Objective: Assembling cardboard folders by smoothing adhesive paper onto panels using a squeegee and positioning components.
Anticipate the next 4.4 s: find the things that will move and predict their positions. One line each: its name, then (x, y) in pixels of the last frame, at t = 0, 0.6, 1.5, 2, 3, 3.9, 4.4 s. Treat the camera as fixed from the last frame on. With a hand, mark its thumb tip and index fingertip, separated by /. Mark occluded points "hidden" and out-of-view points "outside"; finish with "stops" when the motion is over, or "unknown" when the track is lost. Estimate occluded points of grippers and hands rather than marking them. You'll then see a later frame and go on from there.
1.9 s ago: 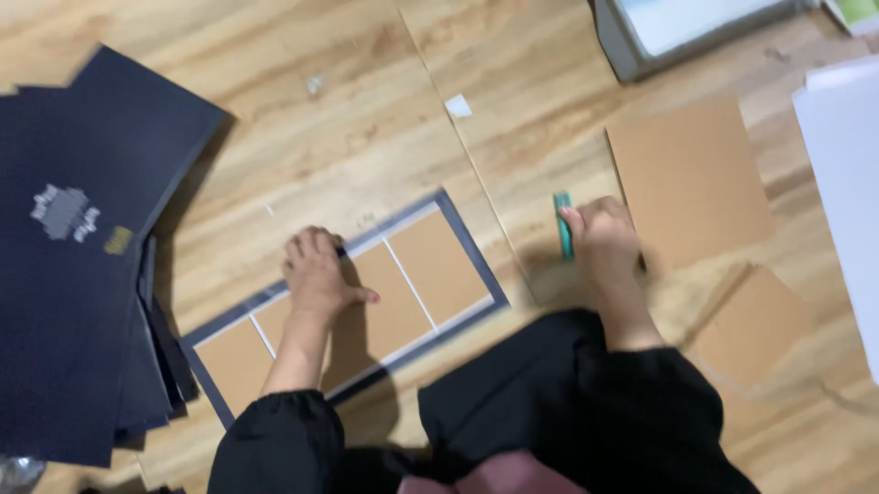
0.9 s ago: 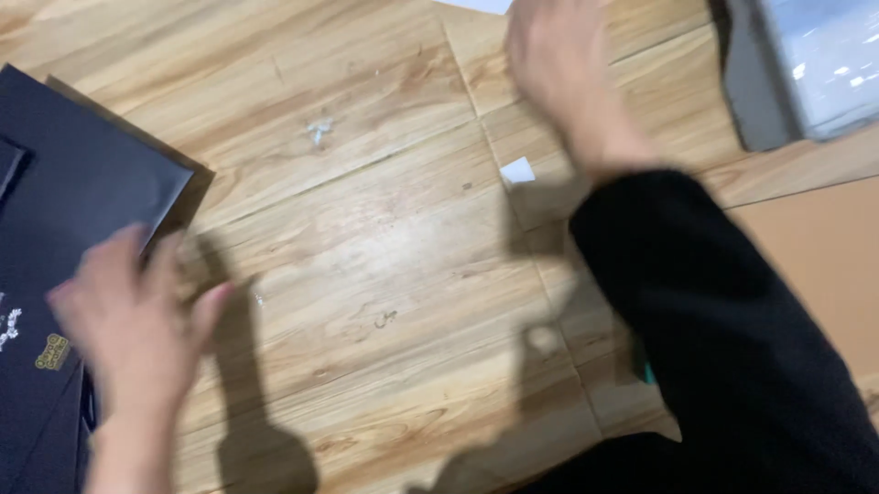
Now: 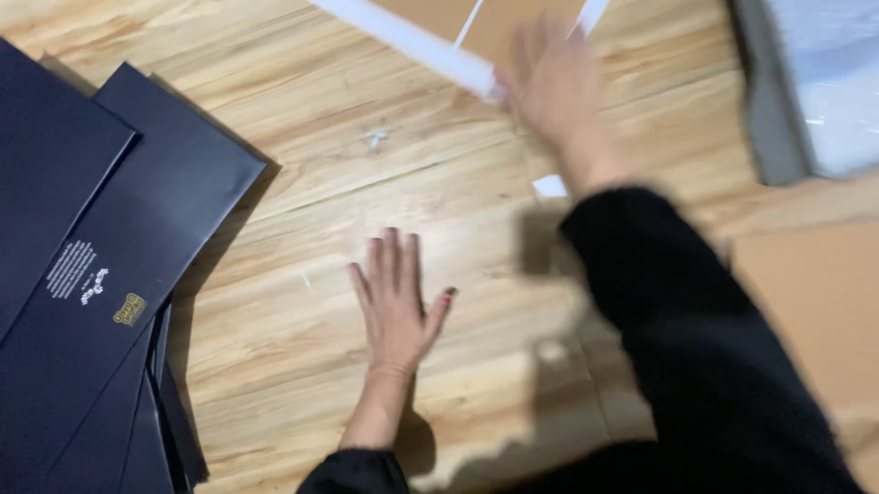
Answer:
navy folder with cardboard panels and foldable flaps: (446, 16) (429, 308) (414, 298) (415, 310) (405, 303) (405, 300) (406, 294)
small green squeegee: (664, 370) (664, 370) (664, 370) (664, 370) (538, 420) (520, 345) (474, 294)
left hand: (457, 291)/(416, 236) (436, 434)/(433, 387) (436, 262)/(476, 233) (509, 387)/(519, 311) (481, 345)/(498, 313) (471, 339)/(490, 316) (476, 338)/(482, 323)
right hand: (497, 79)/(525, 35) (505, 396)/(564, 362) (509, 409)/(532, 339) (508, 412)/(520, 346) (535, 402)/(536, 395) (515, 343)/(526, 324) (476, 294)/(479, 281)

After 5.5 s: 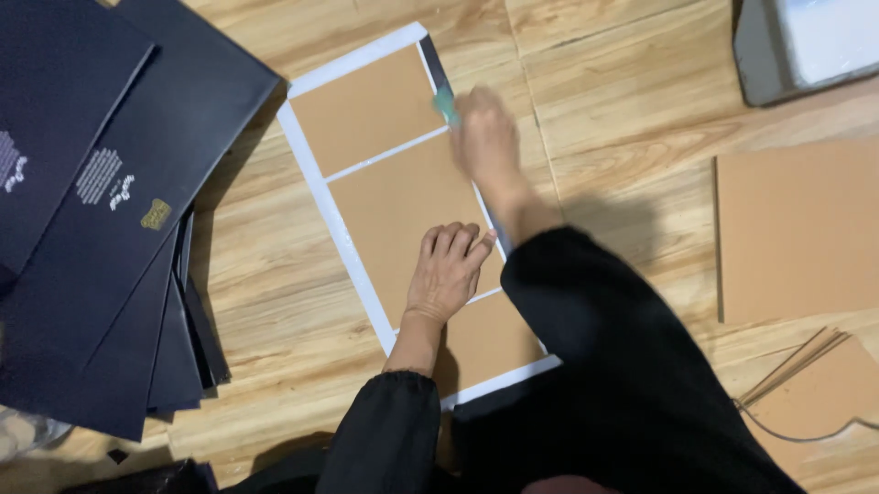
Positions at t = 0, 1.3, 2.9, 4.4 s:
navy folder with cardboard panels and foldable flaps: (412, 220) (416, 222) (430, 230) (428, 260)
small green squeegee: (448, 108) (427, 60) (542, 334) (677, 262)
left hand: (472, 253)/(490, 233) (468, 255)/(490, 232) (455, 277)/(463, 195) (420, 277)/(427, 199)
right hand: (453, 123)/(463, 116) (433, 74)/(435, 62) (558, 350)/(555, 332) (496, 329)/(512, 278)

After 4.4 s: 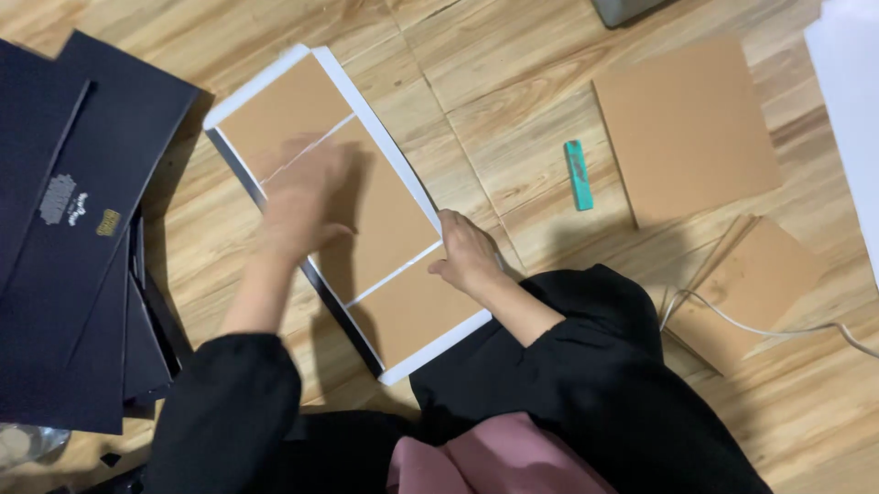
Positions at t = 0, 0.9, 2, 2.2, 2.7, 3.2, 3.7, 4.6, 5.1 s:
navy folder with cardboard panels and foldable flaps: (350, 213) (331, 206) (319, 212) (313, 206) (320, 215) (327, 222) (321, 222) (325, 221) (330, 221)
small green squeegee: (578, 176) (578, 176) (450, 233) (439, 211) (467, 294) (443, 257) (366, 166) (337, 136) (304, 74)
left hand: (345, 229)/(330, 151) (373, 271)/(405, 190) (370, 296)/(388, 203) (371, 292)/(389, 203) (372, 300)/(391, 207) (374, 298)/(382, 204) (373, 299)/(383, 209) (375, 297)/(385, 210) (387, 298)/(394, 218)
right hand: (433, 272)/(438, 221) (424, 264)/(418, 221) (446, 247)/(442, 223) (435, 228)/(429, 208) (473, 308)/(459, 290) (440, 258)/(440, 241) (362, 179)/(355, 158) (323, 133)/(316, 117) (288, 79)/(286, 67)

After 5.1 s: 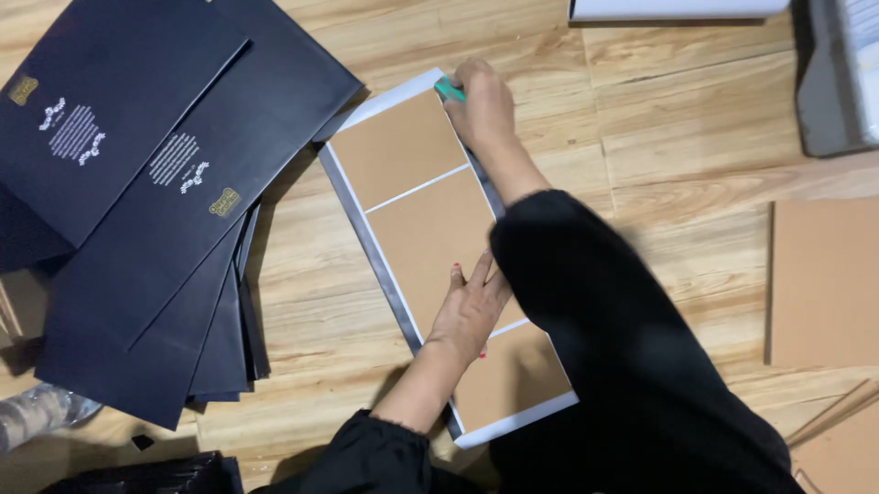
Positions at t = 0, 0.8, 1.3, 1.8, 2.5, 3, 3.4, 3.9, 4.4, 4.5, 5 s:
navy folder with cardboard panels and foldable flaps: (446, 263) (443, 266) (448, 268) (446, 265) (485, 327) (452, 328) (437, 327) (440, 332) (439, 341) (440, 335) (446, 342)
small green squeegee: (452, 92) (480, 204) (519, 229) (557, 343) (686, 314) (686, 314) (691, 294) (548, 218) (583, 331) (586, 335) (549, 250)
left hand: (477, 355)/(512, 277) (475, 354)/(514, 271) (479, 357)/(455, 261) (436, 328)/(385, 317) (419, 311)/(435, 278) (572, 289)/(619, 267) (570, 343)/(594, 289) (586, 350)/(588, 292) (592, 376)/(598, 292) (595, 380)/(594, 290) (597, 377)/(564, 274)
right hand: (450, 102)/(454, 91) (485, 220)/(484, 199) (521, 267)/(523, 246) (558, 368)/(572, 339) (763, 312)/(679, 271) (583, 339)/(610, 308) (685, 304)/(726, 302) (571, 247)/(566, 225) (610, 359)/(605, 342) (604, 358)/(607, 338) (582, 261)/(570, 256)

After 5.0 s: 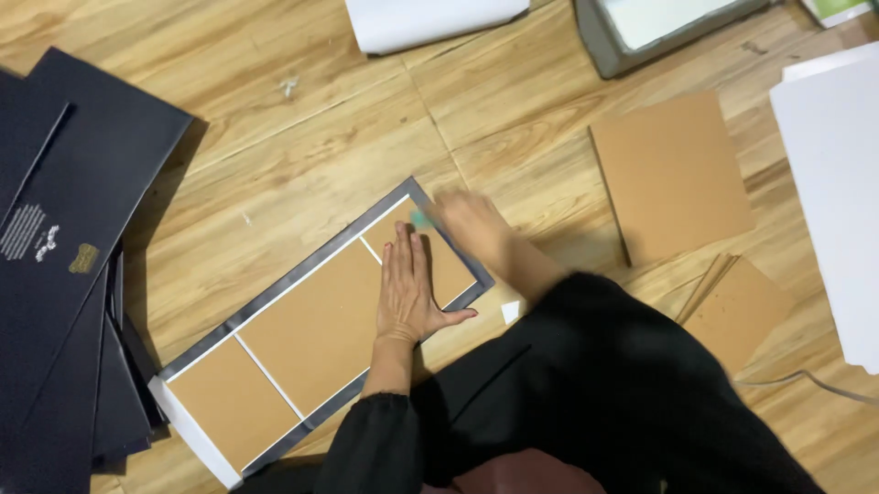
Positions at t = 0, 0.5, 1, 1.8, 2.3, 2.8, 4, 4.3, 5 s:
navy folder with cardboard panels and foldable flaps: (330, 322) (332, 331) (348, 363) (348, 346) (348, 342) (349, 337) (340, 346) stops
small green squeegee: (424, 218) (535, 235) (550, 234) (576, 233) (576, 233) (576, 233) (487, 297) (491, 248) (481, 292)
left hand: (479, 315)/(416, 229) (416, 297)/(467, 234) (349, 222)/(338, 246) (199, 386)/(180, 379) (428, 324)/(406, 256) (422, 290)/(467, 236) (438, 313)/(455, 238) (447, 314)/(436, 230) (432, 290)/(414, 223)
right hand: (443, 216)/(430, 215) (530, 262)/(546, 237) (554, 226)/(564, 208) (489, 292)/(482, 247) (469, 271)/(475, 232) (507, 251)/(500, 239) (502, 307)/(493, 296) (495, 268)/(499, 249) (496, 298)/(481, 283)

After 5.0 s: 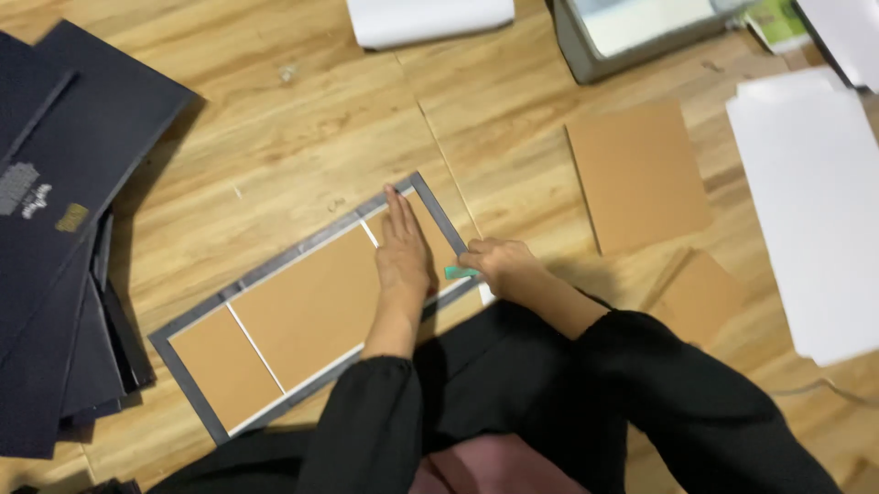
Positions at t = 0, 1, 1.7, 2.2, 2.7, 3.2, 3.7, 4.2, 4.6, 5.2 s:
navy folder with cardboard panels and foldable flaps: (323, 305) (35, 140) outside outside (56, 215) (22, 190) stops
small green squeegee: (461, 272) (543, 236) stops
glossy white adhesive sheet: (430, 16) (430, 16) (430, 16) (430, 16) (430, 16) (430, 16) outside (374, 220) (344, 276) (366, 221)
left hand: (414, 266)/(400, 200) (37, 188)/(11, 172) unknown
right hand: (475, 277)/(461, 262) (514, 185)/(520, 168) (356, 140)/(372, 108) (360, 137)/(370, 108) (370, 142)/(383, 111) (415, 99)/(435, 76) (456, 70)/(467, 47) (407, 280)/(412, 282) (489, 198)/(505, 181) (523, 182)/(524, 171)

